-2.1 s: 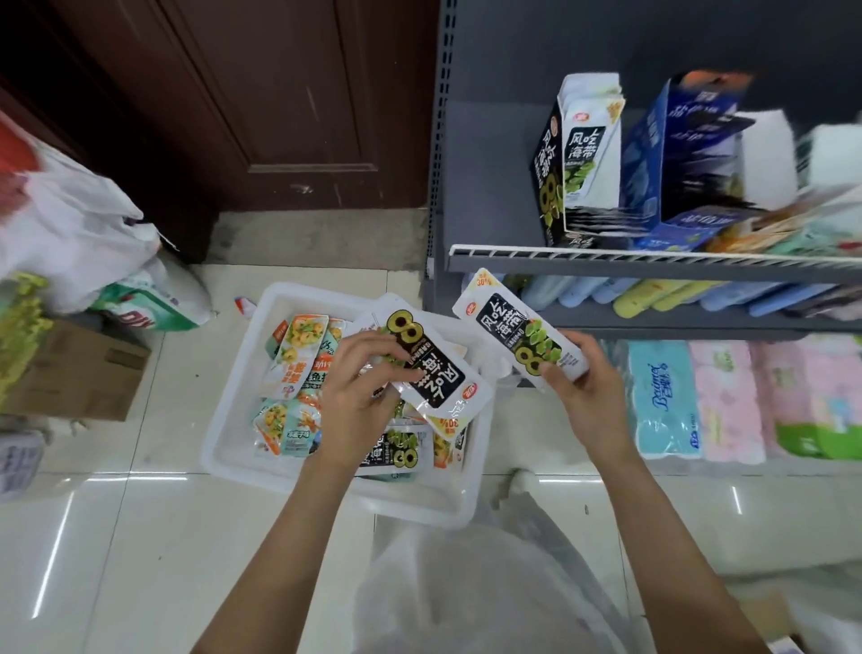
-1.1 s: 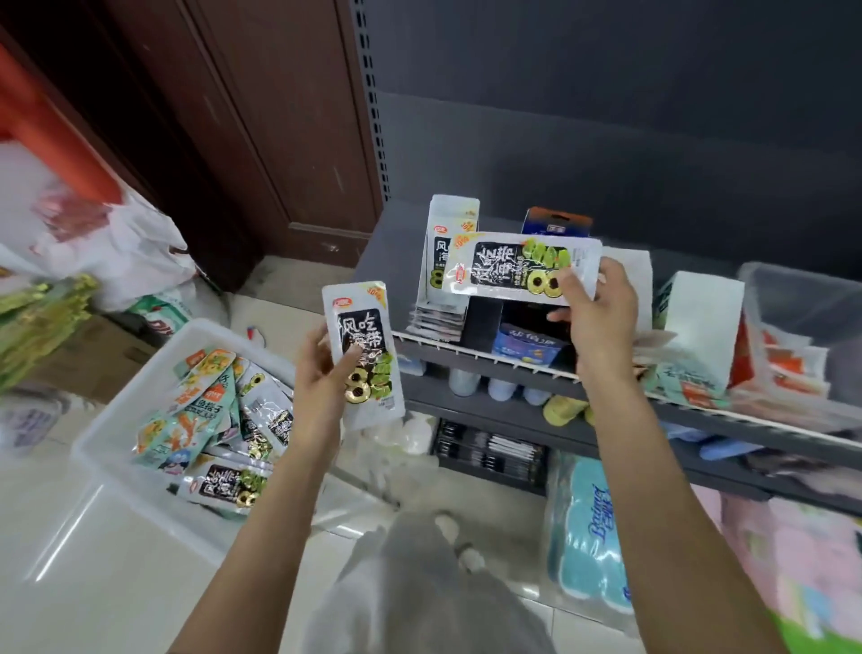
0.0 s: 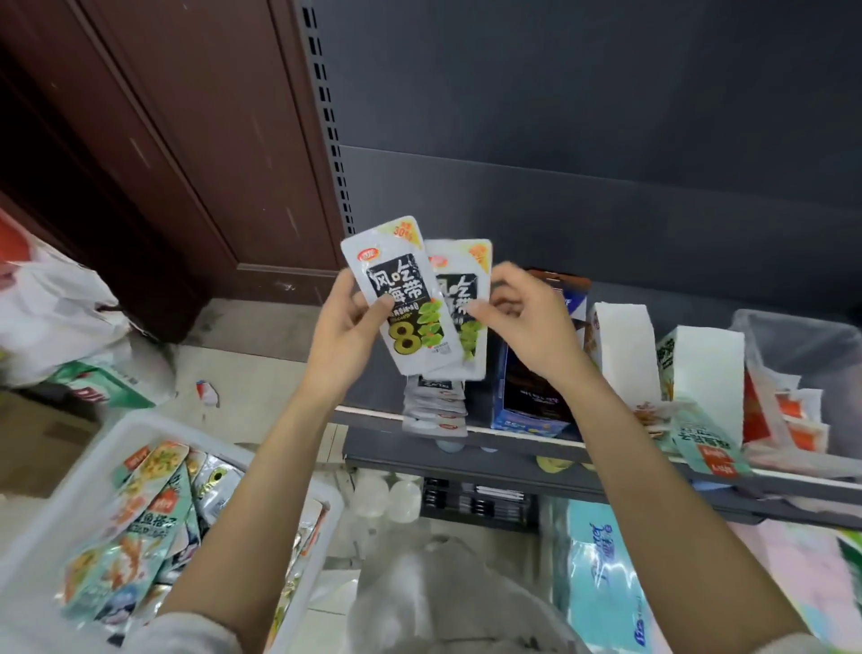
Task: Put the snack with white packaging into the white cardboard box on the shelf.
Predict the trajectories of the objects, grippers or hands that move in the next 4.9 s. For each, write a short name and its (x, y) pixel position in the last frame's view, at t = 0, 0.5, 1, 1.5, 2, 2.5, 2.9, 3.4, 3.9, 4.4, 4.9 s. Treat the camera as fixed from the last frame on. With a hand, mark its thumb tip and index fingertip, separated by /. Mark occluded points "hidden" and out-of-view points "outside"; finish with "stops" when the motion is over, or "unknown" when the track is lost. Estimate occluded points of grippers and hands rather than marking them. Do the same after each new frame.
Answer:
white kelp snack packet: (403, 295) (336, 281) (426, 305) (435, 340) (438, 325) stops
white kelp snack packet: (462, 307) (458, 326) (433, 376) (434, 380) (434, 380) hidden hidden hidden hidden hidden hidden
white kelp snack packet: (182, 637) (182, 637) (182, 637) (182, 637) (182, 637) (182, 637) (182, 637) (207, 626) (119, 578) (148, 565) (342, 405)
white kelp snack packet: (215, 485) (215, 485) (215, 485) (215, 485) (215, 485) (215, 485) (215, 485) (219, 505) (209, 550) (313, 538) (530, 410)
left hand: (387, 295)/(384, 265) (322, 287)/(314, 268) (417, 304)/(417, 281) (419, 339)/(421, 322) (357, 384)/(380, 338) (154, 648)/(157, 644) (185, 626)/(192, 575) (204, 645)/(223, 584) (146, 561)/(152, 546) (160, 550)/(171, 553) (331, 435)/(356, 402)
right hand: (468, 302)/(473, 287) (475, 332)/(475, 319) (448, 386)/(447, 372) (456, 378)/(448, 376) (474, 394)/(467, 373) (330, 594)/(315, 585) (242, 567)/(231, 543) (253, 562)/(232, 511) (234, 557)/(237, 530) (330, 571)/(337, 523) (577, 387)/(577, 389)

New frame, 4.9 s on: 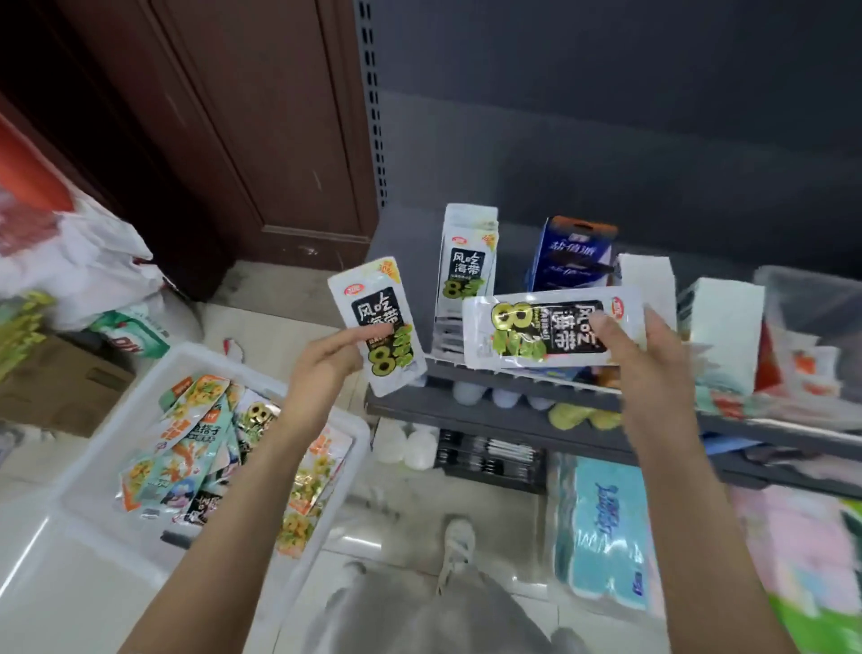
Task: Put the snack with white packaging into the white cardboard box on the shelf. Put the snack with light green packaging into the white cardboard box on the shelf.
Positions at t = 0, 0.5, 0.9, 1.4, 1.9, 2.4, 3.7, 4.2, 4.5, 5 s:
white kelp snack packet: (379, 325) (360, 247) (404, 217) (469, 255) (465, 263) stops
white kelp snack packet: (552, 328) (524, 234) (470, 291) (461, 302) (461, 302) hidden hidden hidden hidden hidden
light green snack packet: (186, 458) (186, 458) (186, 458) (186, 458) (186, 458) (181, 450) (159, 435) (229, 440) (283, 413) (608, 367)
light green snack packet: hidden hidden hidden hidden hidden hidden (274, 449) (309, 447) (417, 449) (732, 461)
left hand: (366, 353)/(390, 327) (357, 261)/(368, 230) (404, 232)/(393, 191) (460, 262)/(453, 252) (397, 295)/(414, 274) (184, 469)/(173, 452) (94, 437)/(183, 419) (220, 456)/(222, 432) (272, 408)/(281, 396) (610, 352)/(620, 331)
right hand: (598, 307)/(597, 307) (560, 229)/(557, 209) (481, 287)/(469, 272) (478, 310)/(469, 302) (490, 307)/(483, 294) (263, 452)/(254, 439) (283, 457)/(281, 436) (315, 458)/(318, 439) (430, 433)/(427, 425) (766, 446)/(756, 440)

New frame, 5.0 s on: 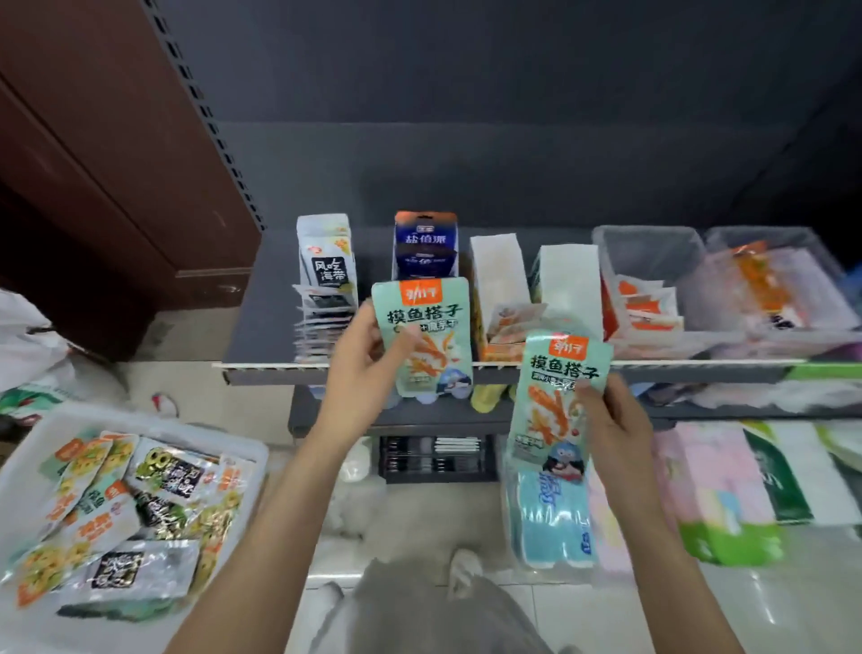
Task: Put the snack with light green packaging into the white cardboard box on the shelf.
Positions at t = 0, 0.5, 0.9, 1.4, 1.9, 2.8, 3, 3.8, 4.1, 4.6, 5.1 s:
light green snack packet: (423, 337) (583, 282) (570, 329) stops
light green snack packet: (558, 401) (693, 358) (719, 307) (576, 298) (589, 301) hidden hidden hidden hidden hidden hidden
light green snack packet: hidden hidden hidden hidden hidden (104, 495) (104, 495) (149, 493) (179, 479) (199, 487) (207, 501)
left hand: (415, 323)/(416, 302) (582, 258)/(577, 250) (577, 314)/(566, 315) (563, 320)/(556, 333) (529, 289)/(523, 306) (81, 562)/(67, 517) (91, 566)/(80, 515) (99, 570)/(90, 518) (124, 615)/(150, 572) (111, 625)/(148, 598) (149, 594)/(194, 550)
right hand: (582, 380)/(572, 377) (733, 375)/(757, 363) (747, 331)/(772, 317) (596, 289)/(595, 282) (629, 288)/(615, 270) (139, 517)/(124, 493) (116, 520)/(99, 488) (156, 491)/(183, 458) (181, 480)/(196, 464) (200, 486)/(213, 471) (210, 500)/(223, 484)

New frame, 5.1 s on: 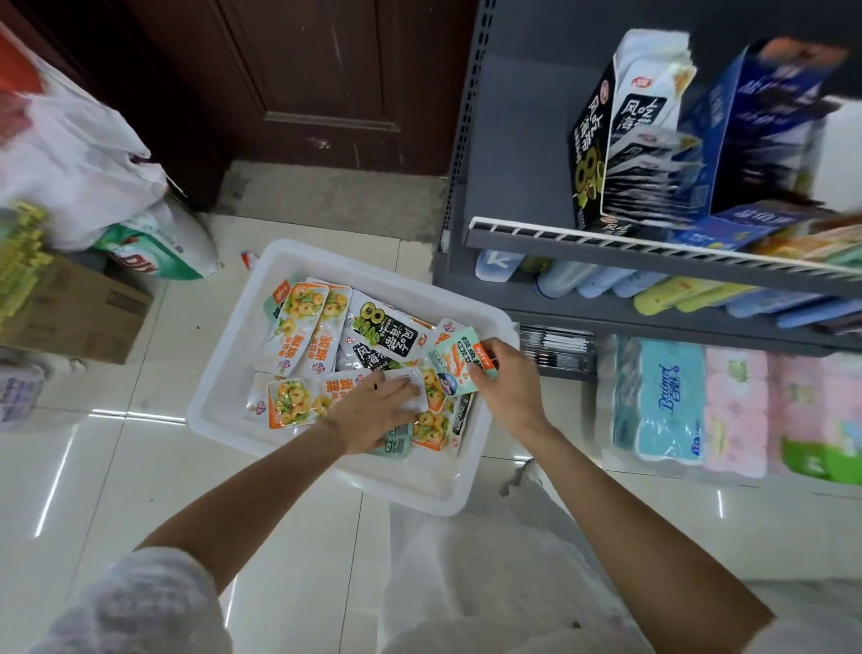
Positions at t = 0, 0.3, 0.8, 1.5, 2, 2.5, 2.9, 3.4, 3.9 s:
light green snack packet: (458, 361) (450, 367) (490, 345) (814, 334) outside outside outside hidden hidden
light green snack packet: (392, 440) (393, 438) (383, 370) (774, 329) outside outside outside outside outside
left hand: (387, 437)/(420, 404) (397, 427)/(391, 423) (350, 332)/(364, 329) (713, 318)/(780, 322) outside outside outside outside outside
right hand: (470, 361)/(475, 348) (468, 370)/(476, 356) (510, 341)/(516, 325) (835, 348)/(854, 324) outside outside outside outside outside

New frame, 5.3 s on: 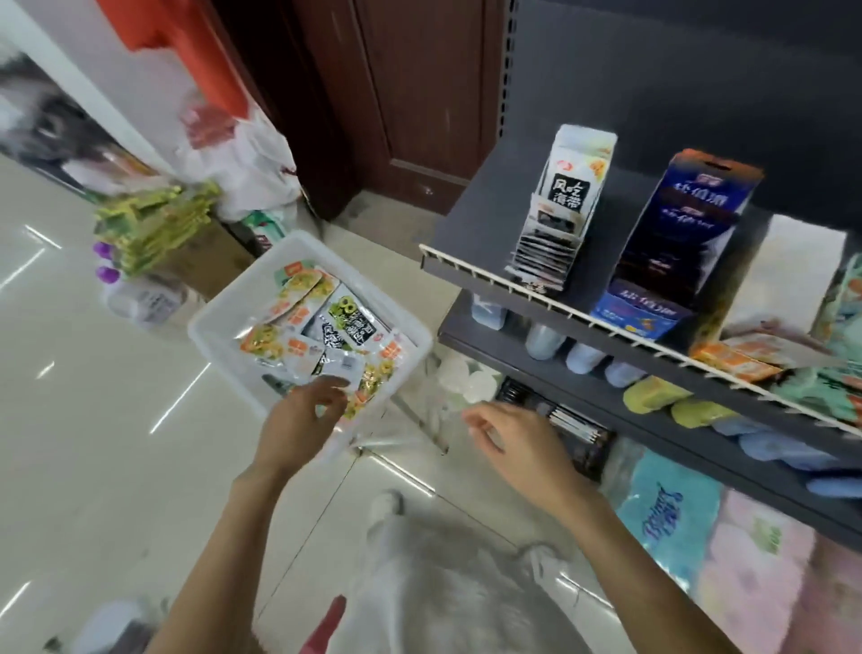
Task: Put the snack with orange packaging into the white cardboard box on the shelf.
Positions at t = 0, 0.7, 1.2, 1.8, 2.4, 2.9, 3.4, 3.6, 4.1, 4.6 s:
white kelp snack packet: (337, 368) (337, 368) (360, 353) (372, 355) (634, 318) (573, 172) stops
orange and white snack packet: (280, 347) (286, 353) (270, 334) (308, 319) (415, 312) (478, 220) (609, 145) (763, 184) outside (799, 330)
left hand: (345, 398)/(350, 385) (294, 372)/(306, 334) (275, 330)/(288, 321) (306, 324)/(312, 305) (422, 324)/(417, 309) (472, 218)/(478, 200) (593, 153)/(626, 140) (710, 209)/(775, 190) (785, 347)/(792, 326) (777, 343)/(787, 315)
right hand: (473, 425)/(463, 420) (337, 385)/(326, 341) (357, 355)/(367, 342) (377, 346)/(372, 338) (684, 323)/(716, 282) (607, 142)/(600, 130) (748, 108)/(671, 151) (846, 201)/(849, 184) outside (826, 315)/(810, 297)

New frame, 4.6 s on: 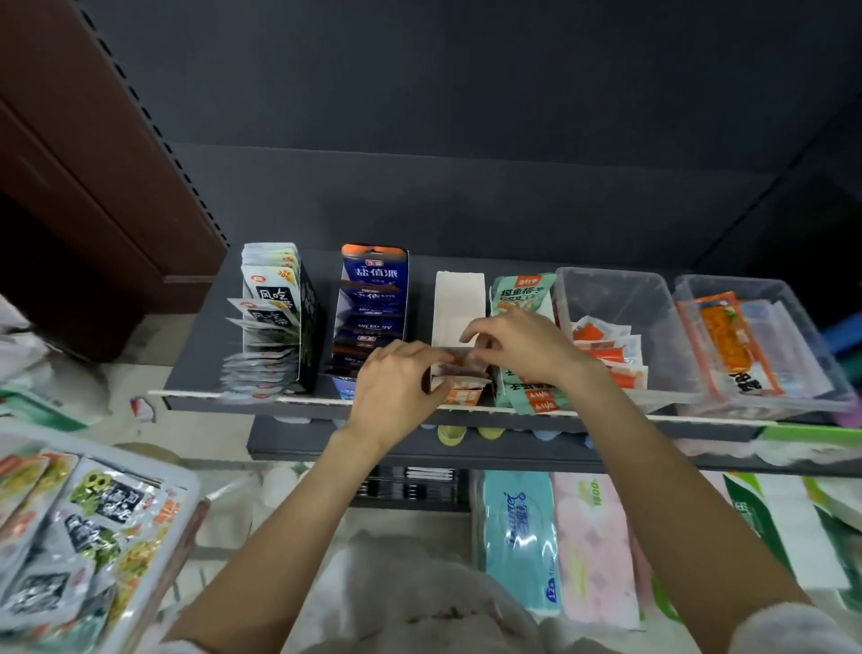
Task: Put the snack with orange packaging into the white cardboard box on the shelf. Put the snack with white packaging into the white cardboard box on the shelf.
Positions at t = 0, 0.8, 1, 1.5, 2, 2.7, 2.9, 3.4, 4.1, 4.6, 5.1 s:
orange and white snack packet: (461, 364) (438, 370) (438, 370) (438, 370) (438, 370) (438, 370) (438, 370) hidden hidden hidden hidden
white kelp snack packet: (40, 593) (40, 593) (40, 593) (41, 595) outside (64, 503) (147, 454) (184, 234) (200, 208) (243, 275) (261, 292)
orange and white snack packet: hidden (148, 540) (148, 540) (142, 535) (74, 501) (203, 493) (293, 471) (358, 380) (350, 346) (339, 347) (336, 343)
left hand: (448, 381)/(447, 357) (40, 604)/(52, 571) outside/(6, 578) (40, 612)/(56, 551) outside (50, 465)/(102, 464) (135, 440)/(161, 434) (176, 237)/(170, 219) (189, 215)/(182, 199) (228, 285)/(226, 278) (234, 293)/(244, 292)
right hand: (469, 347)/(461, 335) (143, 575)/(128, 581) (91, 553)/(87, 542) (142, 530)/(127, 501) (71, 502)/(74, 486) (224, 500)/(197, 485) (315, 468)/(287, 453) (378, 380)/(366, 362) (365, 342)/(360, 325) (352, 344)/(348, 325) (346, 342)/(336, 322)

